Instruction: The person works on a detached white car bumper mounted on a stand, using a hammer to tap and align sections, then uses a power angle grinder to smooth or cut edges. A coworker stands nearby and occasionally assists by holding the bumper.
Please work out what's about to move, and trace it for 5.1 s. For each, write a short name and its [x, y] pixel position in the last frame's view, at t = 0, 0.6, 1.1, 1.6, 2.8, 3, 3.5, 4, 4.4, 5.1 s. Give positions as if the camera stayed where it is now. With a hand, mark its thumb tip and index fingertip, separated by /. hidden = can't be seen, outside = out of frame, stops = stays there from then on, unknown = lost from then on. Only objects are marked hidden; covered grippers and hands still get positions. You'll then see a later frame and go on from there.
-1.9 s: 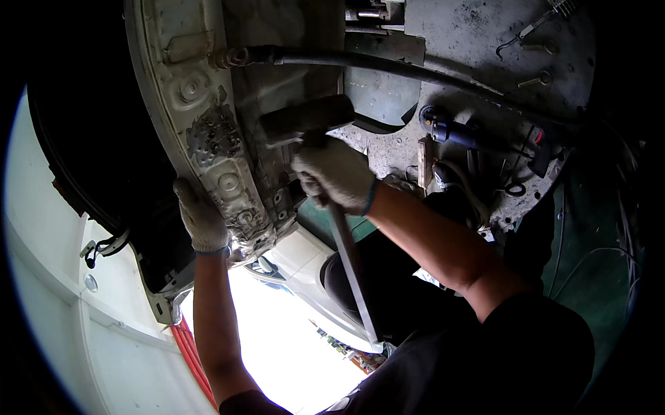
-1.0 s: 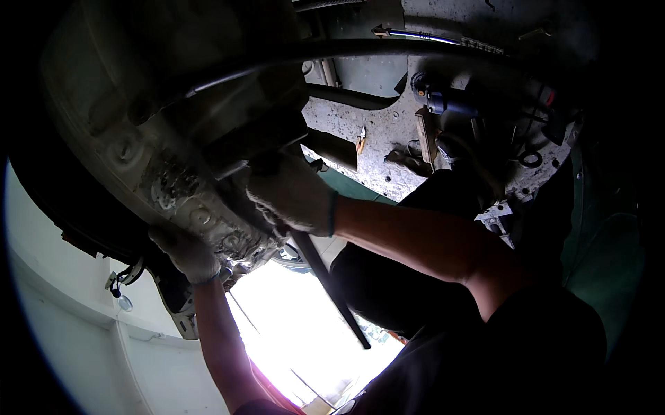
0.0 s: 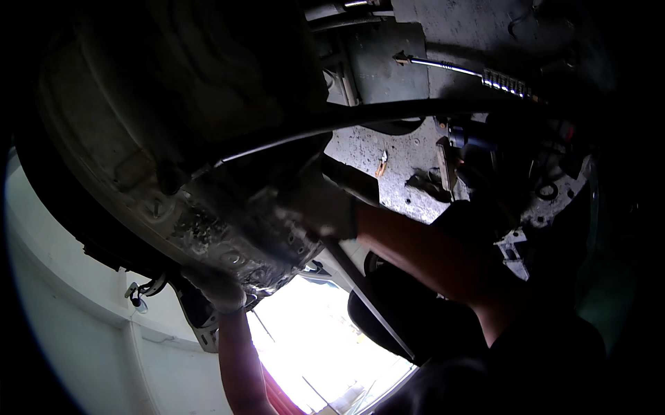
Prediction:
heavy sledgehammer with steel handle: [279, 192] [311, 167] [309, 165] [295, 191] [310, 195] [326, 258] [319, 233] [330, 214] [324, 198] [319, 234]
left hand: [209, 270]/[177, 266] [201, 264]/[182, 262] [210, 264]/[183, 263] [212, 257]/[193, 252] [202, 248]/[210, 223] [195, 249]/[206, 224] [199, 246]/[206, 220] [194, 244]/[206, 218] [194, 248]/[208, 224] [191, 250]/[204, 220]
right hand: [281, 193]/[287, 190] [306, 187]/[319, 198] [300, 194]/[312, 201] [291, 221]/[303, 230] [300, 214]/[285, 189] [307, 254]/[261, 235] [305, 244]/[275, 222] [302, 216]/[267, 200] [317, 221]/[299, 199] [312, 237]/[292, 226]

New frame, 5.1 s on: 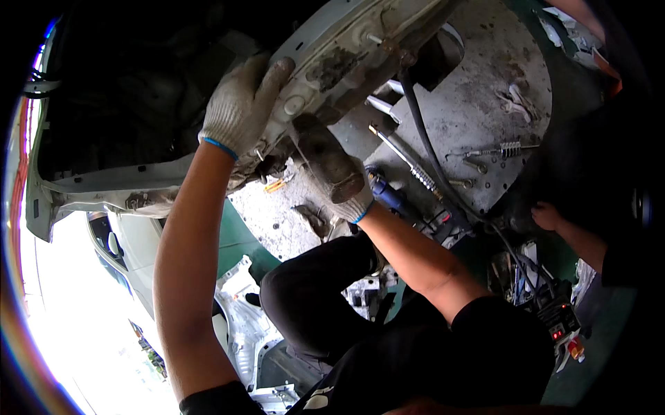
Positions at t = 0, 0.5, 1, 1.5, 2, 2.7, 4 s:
heavy sledgehammer with steel handle: [327, 158] [328, 171] [328, 152] [329, 141] [380, 169] [304, 209] hidden
left hand: [286, 58]/[272, 62] [280, 59]/[271, 63] [260, 60]/[256, 60] [241, 65]/[242, 66] [269, 67]/[261, 47] [305, 55]/[278, 60] [323, 164]/[312, 134]
right hand: [321, 155]/[301, 139] [317, 165]/[301, 145] [311, 155]/[302, 136] [300, 143]/[284, 128] [378, 178]/[388, 179] [301, 227]/[304, 221] [383, 204]/[379, 182]

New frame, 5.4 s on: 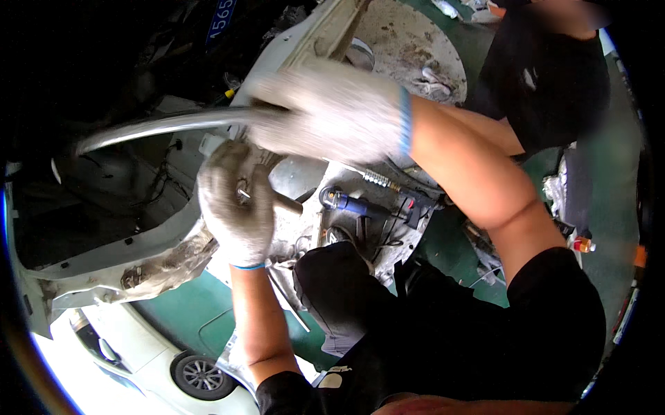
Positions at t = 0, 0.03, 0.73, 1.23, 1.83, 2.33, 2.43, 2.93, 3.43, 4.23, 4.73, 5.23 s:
slim pick hammer with steel handle: [192, 120] [231, 127] [386, 232] [343, 214] [276, 161] [273, 177] [243, 170] [244, 198] [268, 176] [250, 185] [262, 189] [255, 197]
left hand: [259, 168]/[244, 146] [253, 164]/[236, 141] [222, 122]/[208, 121] [216, 122]/[200, 121] [154, 140]/[140, 120] [159, 117]/[161, 117] [174, 110]/[192, 123] [145, 131]/[153, 122] [163, 124]/[178, 131] [139, 127]/[148, 133] [146, 127]/[147, 129] [176, 125]/[197, 125]
right hand: [286, 147]/[293, 139] [317, 166]/[320, 157] [412, 266]/[407, 265] [351, 208]/[344, 225] [295, 148]/[275, 161] [291, 167]/[282, 163] [264, 167]/[258, 163] [256, 188]/[250, 185] [274, 166]/[271, 159] [267, 172]/[257, 167] [280, 168]/[271, 165] [268, 183]/[260, 185]

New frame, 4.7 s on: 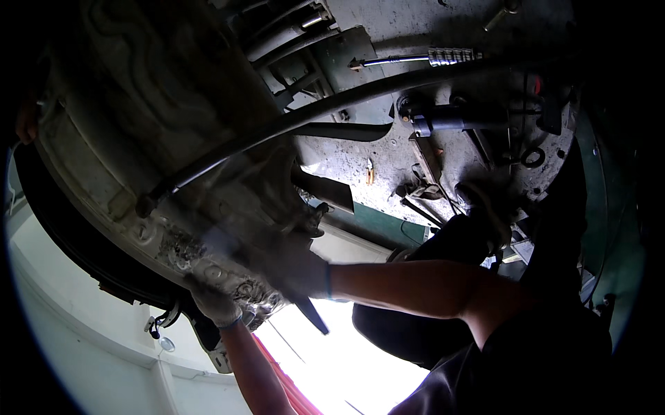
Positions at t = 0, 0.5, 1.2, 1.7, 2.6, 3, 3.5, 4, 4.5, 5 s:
slim pick hammer with steel handle: [272, 254] [285, 243] [289, 256] [295, 235] [293, 230] [278, 230] [268, 196] [253, 199] [257, 199] [287, 204]
left hand: [189, 278]/[194, 260] [188, 289]/[196, 263] [189, 277]/[185, 264] [186, 280]/[186, 267] [192, 277]/[189, 265] [193, 274]/[198, 259] [187, 265]/[193, 241] [180, 268]/[186, 240] stops
right hand: [260, 243]/[256, 238] [271, 247]/[271, 246] [279, 264]/[276, 260] [281, 275]/[284, 272] [284, 253]/[292, 254] [286, 238]/[280, 223] [274, 214]/[278, 208] [284, 199]/[286, 201] [276, 209]/[280, 217] [281, 229]/[284, 218]

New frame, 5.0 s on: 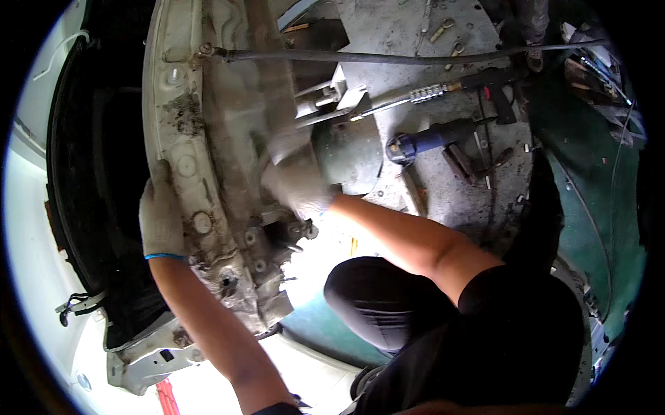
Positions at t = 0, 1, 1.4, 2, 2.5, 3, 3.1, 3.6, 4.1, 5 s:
slim pick hammer with steel handle: [286, 161] [263, 175] [266, 179] [289, 170] [263, 169] [292, 167] [303, 154] [314, 163] [340, 150] [293, 201]
left hand: [161, 164]/[170, 170] [160, 164]/[172, 168] [160, 176]/[172, 175] [146, 177]/[167, 173] [148, 181]/[172, 170] [188, 255]/[186, 249] [199, 262]/[195, 261] [210, 265]/[187, 261] [211, 264]/[184, 264] [212, 260]/[188, 265]
right hand: [270, 186]/[276, 185] [276, 181]/[283, 191] [273, 211]/[279, 223] [281, 202]/[280, 212] [276, 201]/[284, 214] [296, 194]/[305, 204] [300, 192]/[305, 201] [319, 189]/[319, 191] [318, 173]/[317, 172] [303, 191]/[310, 187]

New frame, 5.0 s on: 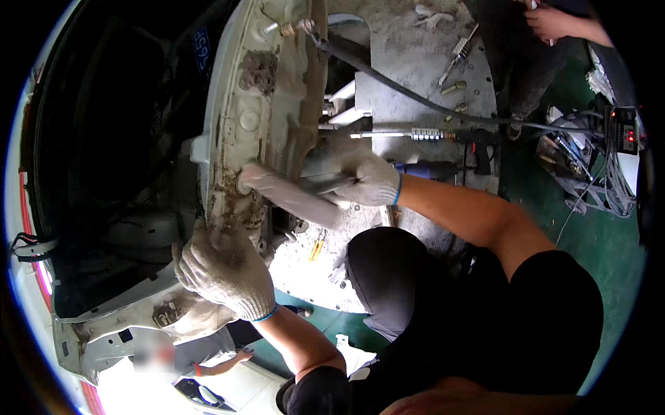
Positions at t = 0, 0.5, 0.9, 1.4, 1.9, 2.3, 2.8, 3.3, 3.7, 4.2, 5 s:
slim pick hammer with steel handle: [317, 189] [316, 165] [356, 155] [354, 153] [334, 160] [331, 155] [330, 151] [374, 151] [343, 147] [326, 150] [391, 81]
left hand: [231, 224]/[202, 223] [233, 221]/[202, 220] [234, 220]/[202, 219] [233, 220]/[201, 217] [234, 218]/[202, 216] [230, 218]/[199, 217] [233, 217]/[200, 218] [235, 214]/[202, 214] [232, 219]/[200, 218] [233, 218]/[200, 217] [276, 329]/[133, 288]
right hand: [334, 182]/[334, 181] [333, 180]/[331, 181] [343, 180]/[338, 179] [343, 178]/[340, 180] [334, 181]/[336, 177] [332, 175]/[330, 177] [333, 171]/[329, 172] [339, 164]/[334, 162] [333, 163]/[332, 163] [334, 170]/[330, 170] [368, 130]/[362, 136]

